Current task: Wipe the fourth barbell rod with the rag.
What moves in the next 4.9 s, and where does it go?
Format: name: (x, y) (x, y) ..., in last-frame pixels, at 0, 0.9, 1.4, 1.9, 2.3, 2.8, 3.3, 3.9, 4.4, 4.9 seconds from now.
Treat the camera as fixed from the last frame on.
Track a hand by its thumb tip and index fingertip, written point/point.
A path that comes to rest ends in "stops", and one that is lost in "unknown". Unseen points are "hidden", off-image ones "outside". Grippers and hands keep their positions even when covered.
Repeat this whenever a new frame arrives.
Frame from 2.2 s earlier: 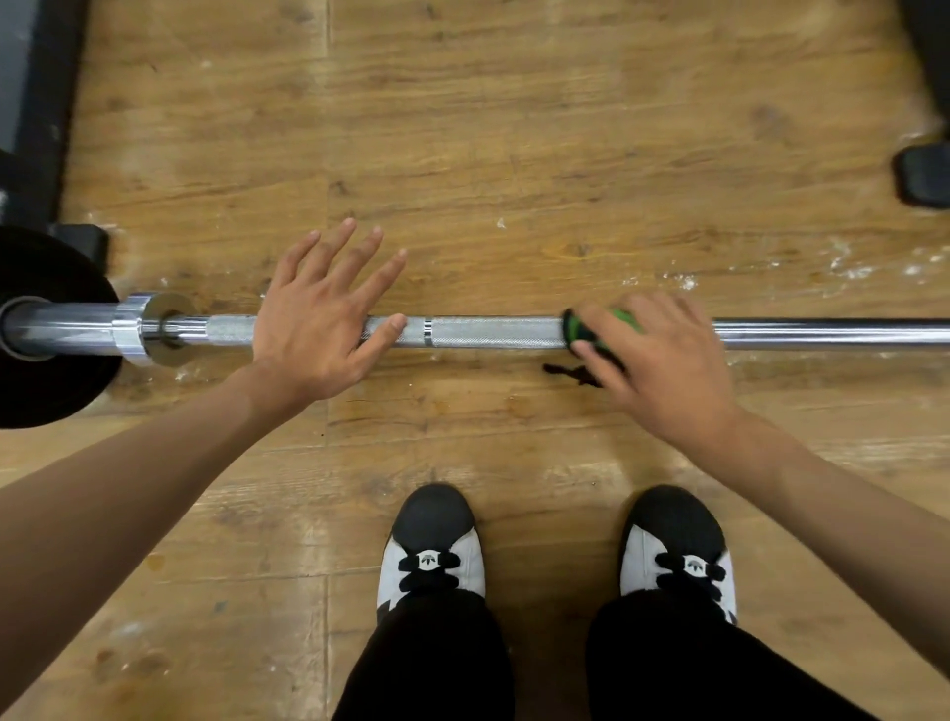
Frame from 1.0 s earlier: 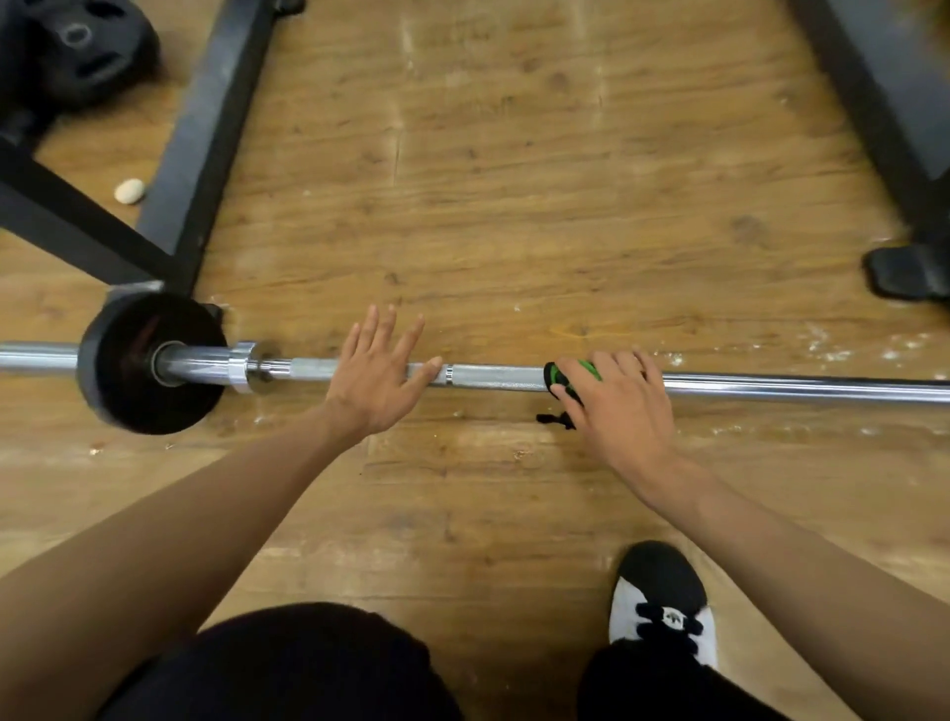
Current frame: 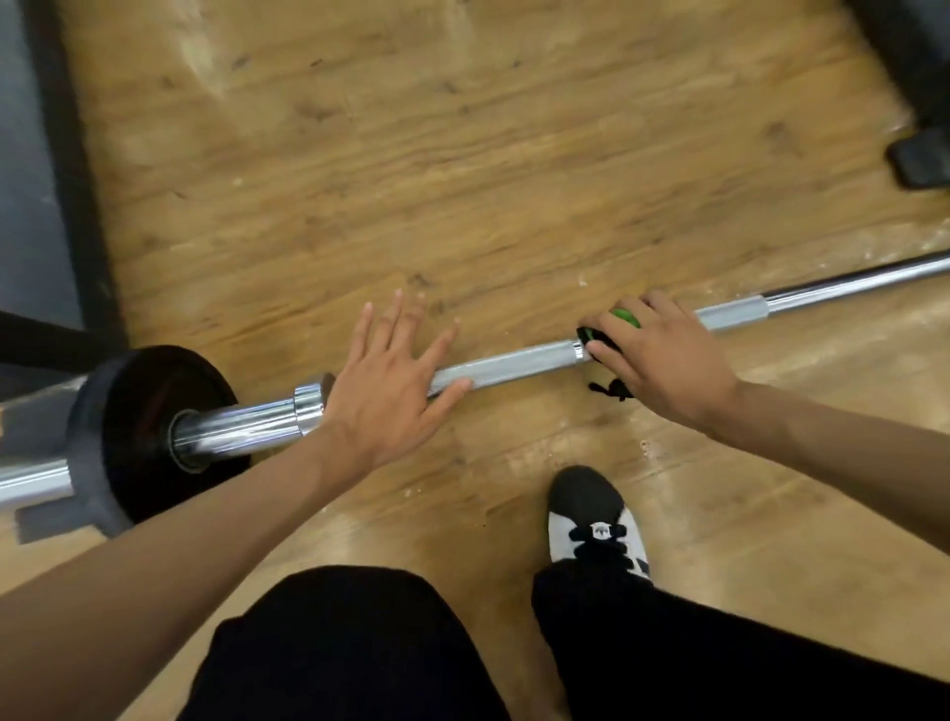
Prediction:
green rag with black trim: (613, 334) (455, 350) (404, 354) (402, 350) (397, 345) (426, 346) (541, 325) (546, 332) (503, 329) (412, 338)
chrome barbell with black weight plate: (512, 366) (410, 362) (367, 365) (358, 365) (357, 366) (379, 365) (392, 364) (394, 364) (389, 356) (372, 351)
left hand: (470, 372)/(449, 321) (386, 366)/(356, 317) (358, 350)/(327, 302) (362, 361)/(327, 314) (363, 361)/(330, 309) (363, 365)/(334, 311) (361, 370)/(338, 315) (340, 361)/(322, 315) (324, 343)/(291, 316) (318, 328)/(293, 307)
right hand: (596, 332)/(596, 320) (443, 349)/(452, 334) (408, 359)/(409, 343) (394, 348)/(407, 343) (380, 350)/(396, 347) (406, 353)/(421, 342) (512, 325)/(523, 317) (526, 330)/(535, 307) (492, 339)/(483, 309) (404, 340)/(394, 319)

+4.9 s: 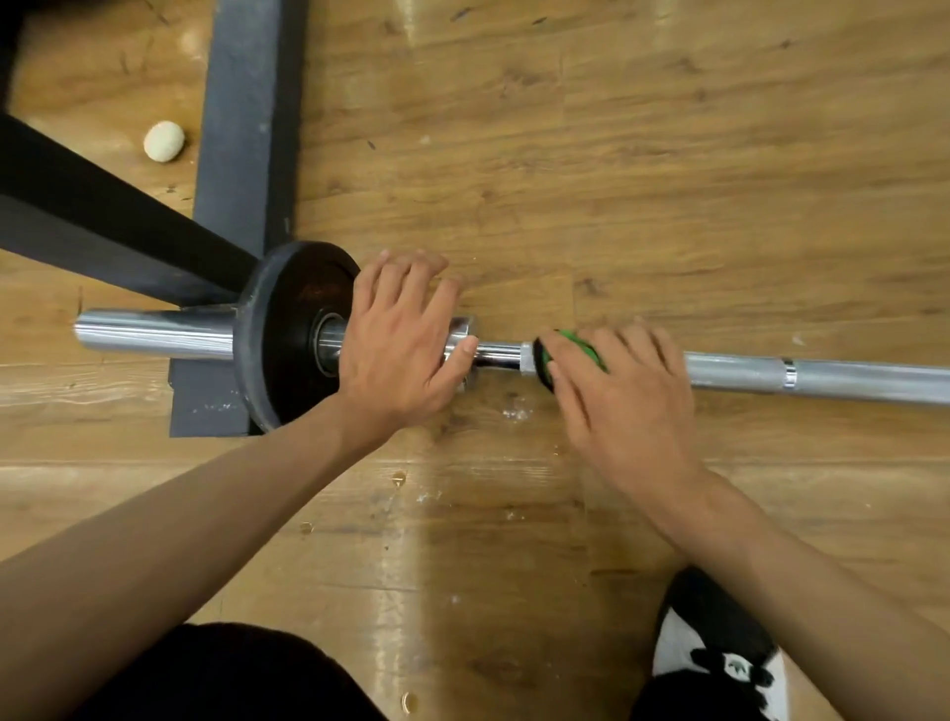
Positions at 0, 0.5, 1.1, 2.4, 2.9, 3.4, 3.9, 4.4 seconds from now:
green rag with black trim: (573, 357) (504, 339) (563, 360) (638, 532) (562, 616) (553, 717) outside outside
chrome barbell with black weight plate: (522, 358) (518, 350) (517, 362) (524, 518) (506, 622) (486, 673) outside outside
left hand: (477, 320)/(452, 286) (467, 298)/(452, 278) (470, 321)/(449, 297) (446, 493)/(436, 408) (435, 614)/(414, 507) (437, 658)/(422, 560) outside/(442, 634) outside/(434, 646)
right hand: (564, 358)/(557, 328) (508, 358)/(499, 310) (554, 371)/(552, 337) (619, 535)/(621, 480) (570, 660)/(553, 579) (552, 719)/(510, 673) outside/(542, 708) outside/(491, 718)

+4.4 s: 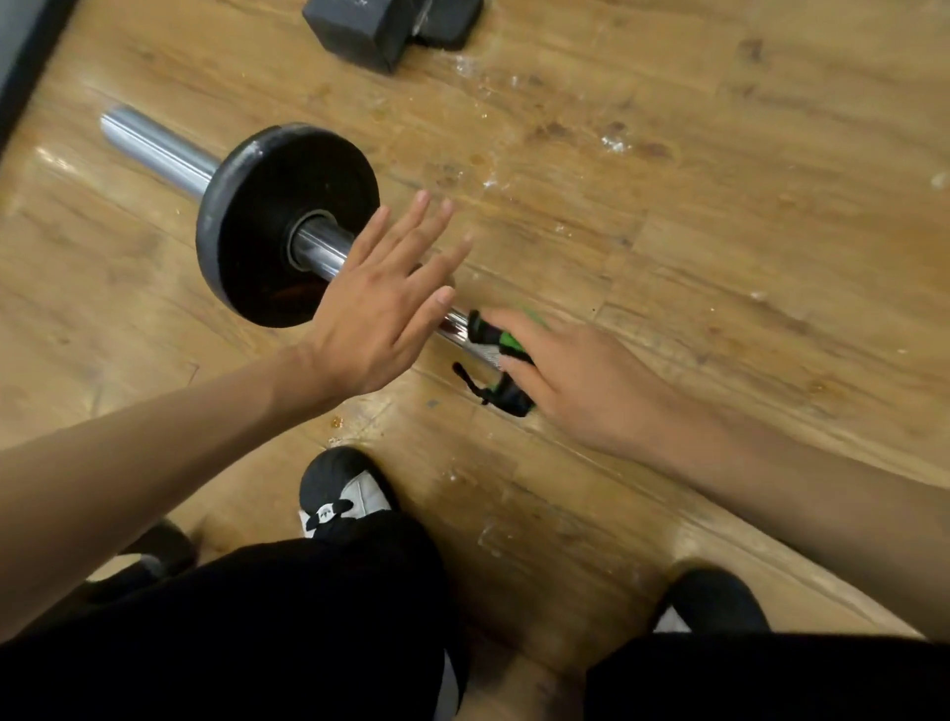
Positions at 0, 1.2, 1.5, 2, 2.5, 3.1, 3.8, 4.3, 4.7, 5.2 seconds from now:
green rag with black trim: (508, 354) (545, 305) (705, 390) (666, 325) (610, 274) (610, 227) (646, 185) (615, 138) (670, 167) (663, 225)
chrome barbell with black weight plate: (475, 339) (502, 274) (525, 275) (548, 240) (553, 220) (557, 180) (594, 151) (638, 151) (618, 135) (585, 197)
left hand: (450, 281)/(465, 231) (485, 222)/(495, 147) (483, 233)/(488, 157) (503, 183)/(517, 111) (481, 196)/(491, 106) (522, 166)/(523, 96) (564, 120)/(545, 55) (577, 83)/(560, 34) (584, 91)/(566, 26) (519, 181)/(519, 88)
right hand: (500, 352)/(483, 308) (557, 337)/(506, 259) (718, 440)/(674, 343) (732, 367)/(634, 289) (663, 299)/(585, 238) (667, 273)/(588, 190) (706, 248)/(614, 177) (625, 180)/(584, 123) (665, 203)/(650, 112) (618, 246)/(634, 183)

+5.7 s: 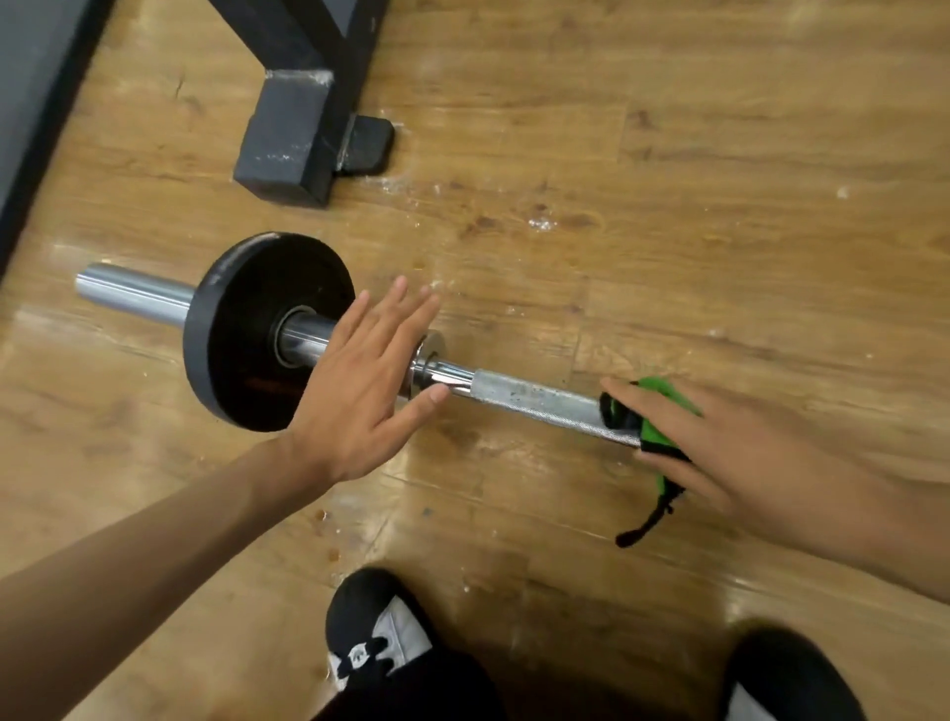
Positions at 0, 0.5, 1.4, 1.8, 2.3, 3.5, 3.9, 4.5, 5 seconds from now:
green rag with black trim: (653, 421) (681, 478) (431, 353) (372, 311) (381, 282) (360, 298) (323, 283) (332, 233) (341, 223)
chrome barbell with black weight plate: (490, 388) (477, 427) (459, 383) (462, 357) (445, 331) (418, 344) (411, 340) (448, 301) (454, 287)
left hand: (447, 374)/(435, 292) (435, 438)/(421, 344) (302, 366)/(272, 252) (314, 301)/(299, 199) (309, 287)/(274, 192) (287, 303)/(274, 214) (262, 294)/(264, 207) (283, 221)/(284, 154) (289, 206)/(295, 142)
right hand: (633, 461)/(600, 371) (666, 535)/(613, 424) (484, 408)/(380, 325) (346, 319)/(359, 294) (372, 262)/(404, 272) (343, 329)/(350, 281) (323, 276)/(343, 236) (341, 260)/(356, 222) (342, 250)/(356, 233)

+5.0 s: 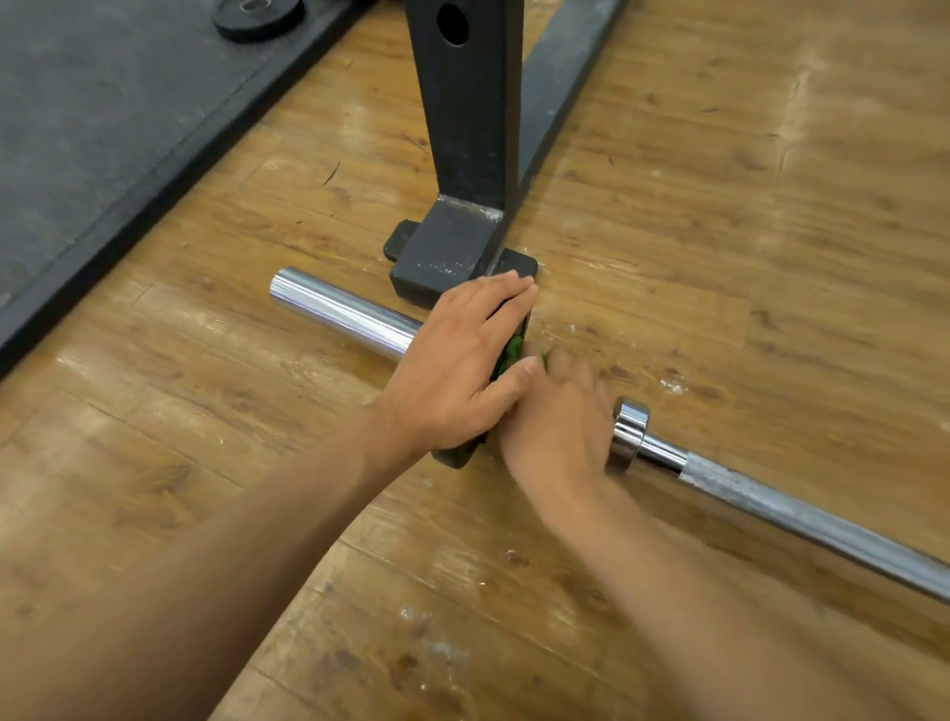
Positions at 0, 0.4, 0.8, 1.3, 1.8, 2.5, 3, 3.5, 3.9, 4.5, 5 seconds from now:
green rag with black trim: (520, 357) (533, 390) (507, 434) (471, 461) (517, 460) (514, 407) (536, 353) (516, 394) (564, 363) (578, 433) (553, 482)
chrome barbell with black weight plate: (692, 468) (694, 494) (675, 567) (660, 635) (688, 603) (672, 531) (683, 457) (700, 416) (705, 425) (701, 502) (694, 572)
left hand: (534, 351)/(528, 290) (527, 398)/(510, 316) (493, 437)/(486, 366) (466, 527)/(463, 427) (490, 439)/(486, 373) (469, 409)/(480, 339) (504, 329)/(512, 280) (541, 293)/(535, 245) (521, 309)/(518, 256) (520, 392)/(500, 314) (499, 481)/(484, 399)
right hand: (521, 383)/(524, 367) (504, 449)/(512, 415) (480, 503)/(497, 453) (464, 465)/(474, 456) (466, 530)/(482, 475) (494, 436)/(512, 413) (512, 365)/(527, 364) (533, 317)/(545, 324) (594, 351)/(585, 318) (561, 463)/(579, 426) (532, 457)/(565, 459)

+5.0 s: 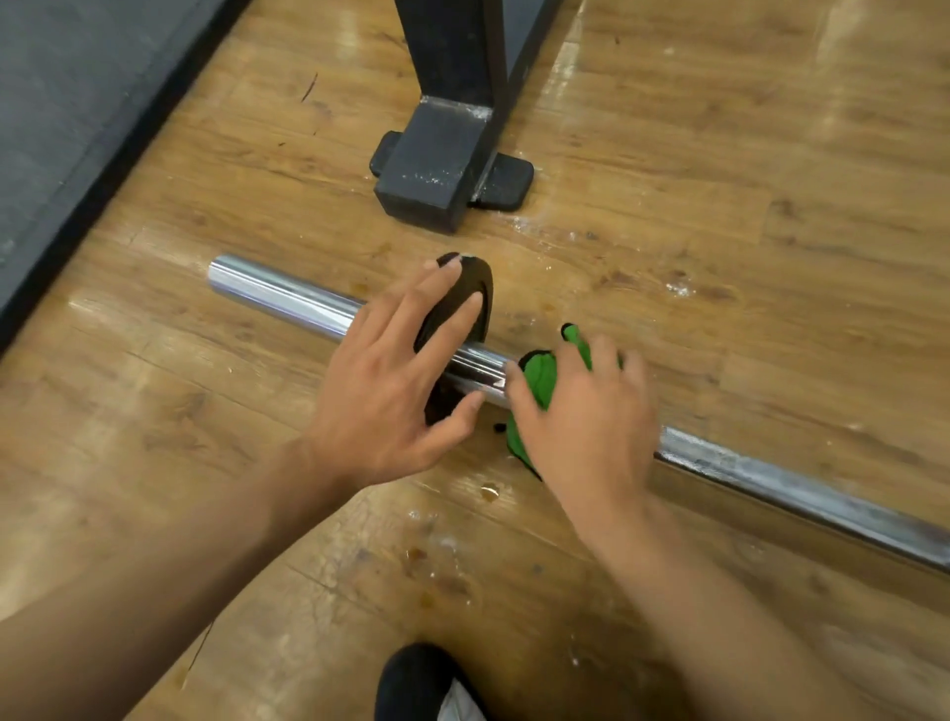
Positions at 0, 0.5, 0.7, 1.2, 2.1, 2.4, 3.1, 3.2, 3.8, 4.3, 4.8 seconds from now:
green rag with black trim: (546, 384) (536, 395) (412, 281) (325, 336) (364, 314) (374, 331) (311, 282) (389, 308) (377, 309) (378, 311) (388, 302)
chrome barbell with black weight plate: (671, 444) (636, 465) (594, 460) (561, 445) (599, 453) (599, 450) (620, 440) (621, 432) (632, 421) (635, 430) (644, 422)
left hand: (484, 378)/(468, 299) (444, 394)/(439, 302) (319, 368)/(318, 276) (302, 353)/(307, 282) (349, 302)/(346, 306) (358, 326)/(364, 303) (322, 275)/(311, 278) (398, 322)/(394, 310) (376, 310)/(384, 293) (404, 336)/(409, 311) (402, 322)/(409, 299)
right hand: (522, 358)/(560, 362) (535, 349)/(548, 349) (384, 236)/(415, 240) (329, 330)/(322, 281) (371, 335)/(414, 267) (376, 338)/(399, 283) (371, 314)/(409, 274) (373, 301)/(409, 272) (371, 295)/(408, 281) (366, 297)/(398, 283) (383, 272)/(411, 270)

